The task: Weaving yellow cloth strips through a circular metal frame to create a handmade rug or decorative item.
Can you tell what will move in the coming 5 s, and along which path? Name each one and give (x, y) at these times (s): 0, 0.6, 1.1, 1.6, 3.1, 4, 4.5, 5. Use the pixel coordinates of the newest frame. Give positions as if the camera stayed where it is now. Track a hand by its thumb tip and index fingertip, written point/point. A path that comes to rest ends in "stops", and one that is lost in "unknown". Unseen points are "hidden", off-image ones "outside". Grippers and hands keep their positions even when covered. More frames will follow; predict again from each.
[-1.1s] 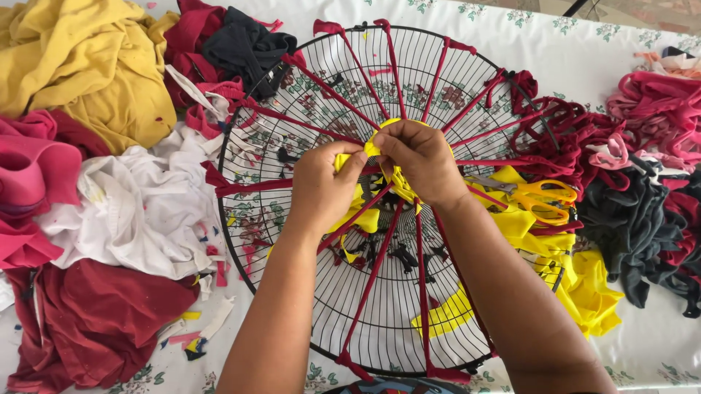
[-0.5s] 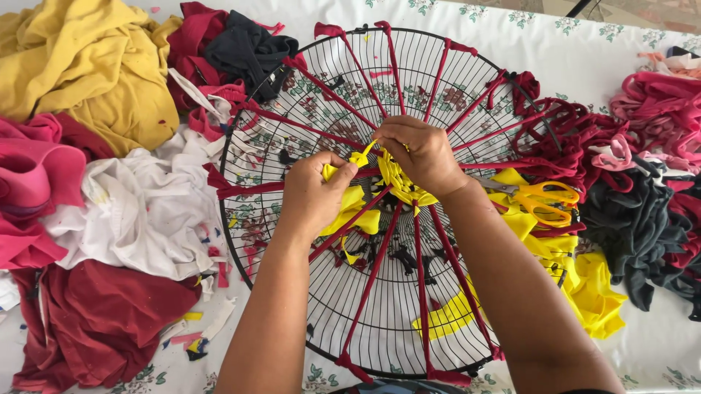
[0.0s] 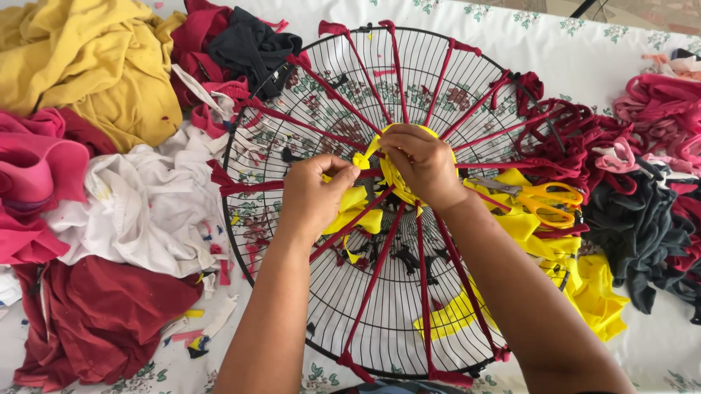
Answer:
long yellow cloth strip: (350, 199) (360, 207) (357, 201) (344, 201) (359, 182) (362, 195) (356, 171) (377, 167)
left hand: (355, 174)/(355, 173) (357, 179)/(361, 174) (355, 163)/(355, 166) (344, 176)/(339, 152) (356, 165)/(369, 187) (363, 182)/(368, 183) (368, 162)/(368, 147) (373, 174)/(373, 174)
right hand: (384, 148)/(382, 141) (378, 170)/(370, 161) (388, 141)/(382, 137) (379, 149)/(380, 145) (387, 144)/(389, 138) (376, 139)/(380, 154) (372, 138)/(376, 160) (382, 133)/(385, 150)

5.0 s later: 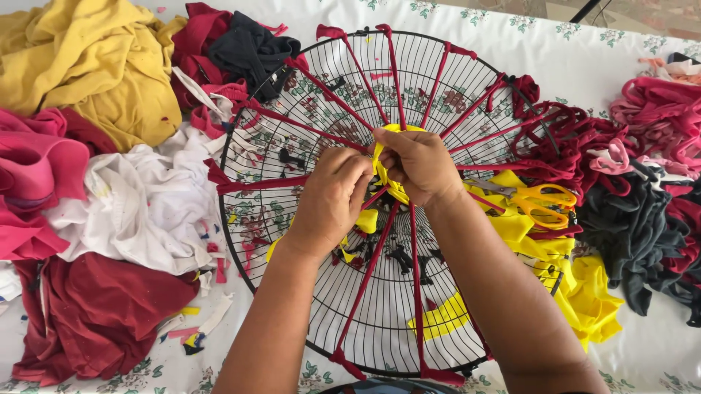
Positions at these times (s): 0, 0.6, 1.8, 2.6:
long yellow cloth strip: (376, 166) (364, 168) (367, 163) (350, 201)
left hand: (372, 173)/(371, 173) (368, 176)/(364, 177) (359, 117)/(363, 132) (355, 165)/(352, 168)
right hand: (381, 133)/(383, 150) (383, 122)/(386, 142) (431, 132)/(431, 129) (358, 206)/(371, 192)

